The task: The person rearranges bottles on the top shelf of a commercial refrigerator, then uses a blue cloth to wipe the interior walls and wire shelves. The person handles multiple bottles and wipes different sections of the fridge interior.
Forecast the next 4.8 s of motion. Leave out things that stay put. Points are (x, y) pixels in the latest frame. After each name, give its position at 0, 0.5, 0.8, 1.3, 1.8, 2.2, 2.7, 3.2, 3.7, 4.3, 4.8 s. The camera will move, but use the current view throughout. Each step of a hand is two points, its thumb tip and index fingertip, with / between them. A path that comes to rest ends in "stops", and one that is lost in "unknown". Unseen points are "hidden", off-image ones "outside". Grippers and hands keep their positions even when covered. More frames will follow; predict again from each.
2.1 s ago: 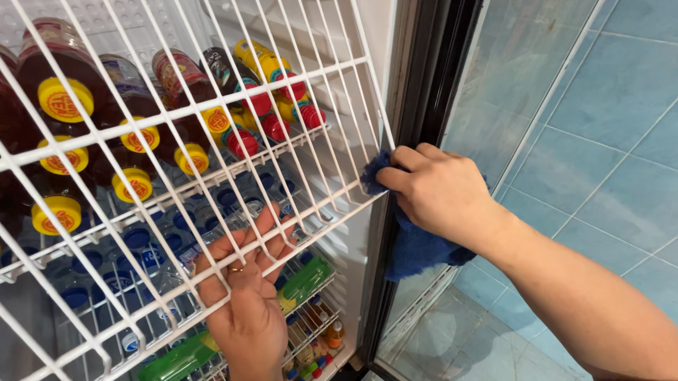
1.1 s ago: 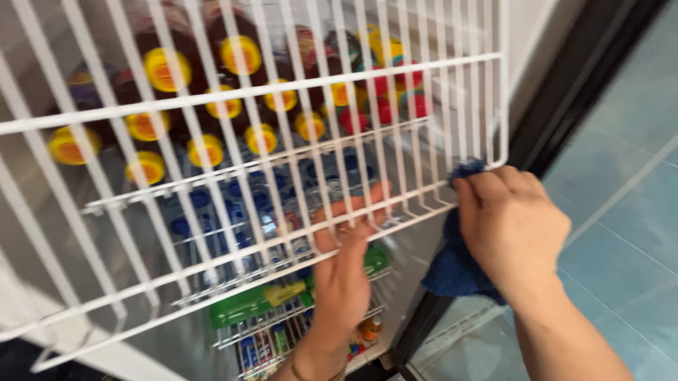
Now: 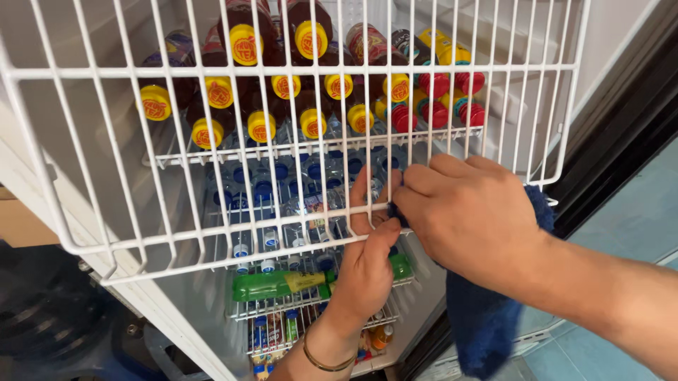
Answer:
white wire shelf: (312, 85) (312, 79) (327, 81) (334, 89) (326, 103) (326, 108) (333, 97) stops
blue cloth: (485, 302) (450, 263) (458, 256) (445, 277) (464, 280) (449, 284) (436, 282) (440, 272) (455, 293) (455, 282) (444, 275)
left hand: (386, 224)/(383, 179) (389, 222)/(369, 166) (404, 241)/(379, 170) (403, 233)/(364, 169) (403, 234)/(371, 167) (404, 239)/(373, 168) (405, 241)/(376, 170) (402, 247)/(372, 168) (396, 248)/(372, 168) (393, 239)/(376, 172) (395, 226)/(380, 176)
right hand: (415, 213)/(416, 209) (431, 177)/(431, 160) (420, 180)/(418, 169) (390, 190)/(400, 174) (424, 194)/(427, 189) (411, 231)/(401, 217) (400, 203)/(409, 190) (431, 184)/(437, 161) (397, 213)/(402, 191) (395, 203)/(403, 197) (404, 195)/(424, 182)

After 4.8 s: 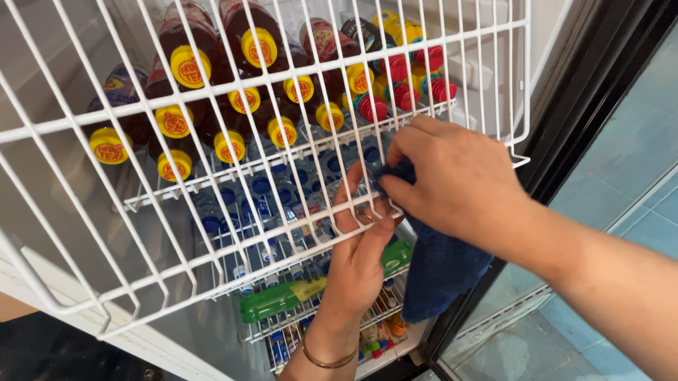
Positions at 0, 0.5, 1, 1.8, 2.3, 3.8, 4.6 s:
white wire shelf: (297, 95) (288, 88) (249, 61) (268, 43) (289, 38) (299, 54) (298, 53)
blue cloth: (440, 254) (433, 250) (435, 112) (420, 146) (430, 155) (385, 172) (389, 192)
left hand: (383, 214)/(360, 166) (379, 215)/(338, 158) (383, 219)/(357, 165) (385, 232)/(372, 193) (375, 225)/(357, 188) (349, 231)/(330, 188) (365, 237)/(343, 192)
right hand: (386, 181)/(404, 165) (386, 182)/(405, 164) outside (295, 41)/(294, 23) (323, 90)/(309, 67) (298, 86)/(300, 67) (287, 100)/(290, 81)

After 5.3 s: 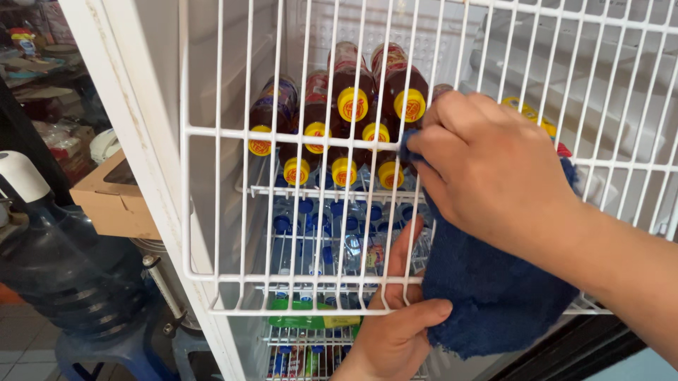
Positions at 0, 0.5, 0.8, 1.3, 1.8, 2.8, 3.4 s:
white wire shelf: (424, 122) (419, 125) (429, 121) (439, 121) (429, 127) (410, 123) (435, 129)
blue cloth: (493, 275) (504, 239) (487, 162) (468, 295) (464, 311) (442, 354) (386, 115)
left hand: (444, 313)/(420, 226) (449, 307)/(426, 227) (389, 279)/(389, 233) (380, 273)/(394, 251) (390, 271)/(390, 253) (403, 358)/(411, 335) (501, 180)/(518, 118)
right hand: (419, 173)/(422, 157) (469, 100)/(473, 92) (487, 75)/(491, 72) (429, 215)/(427, 197) (600, 309)/(636, 296) (542, 260)/(498, 243) (564, 266)/(547, 225)

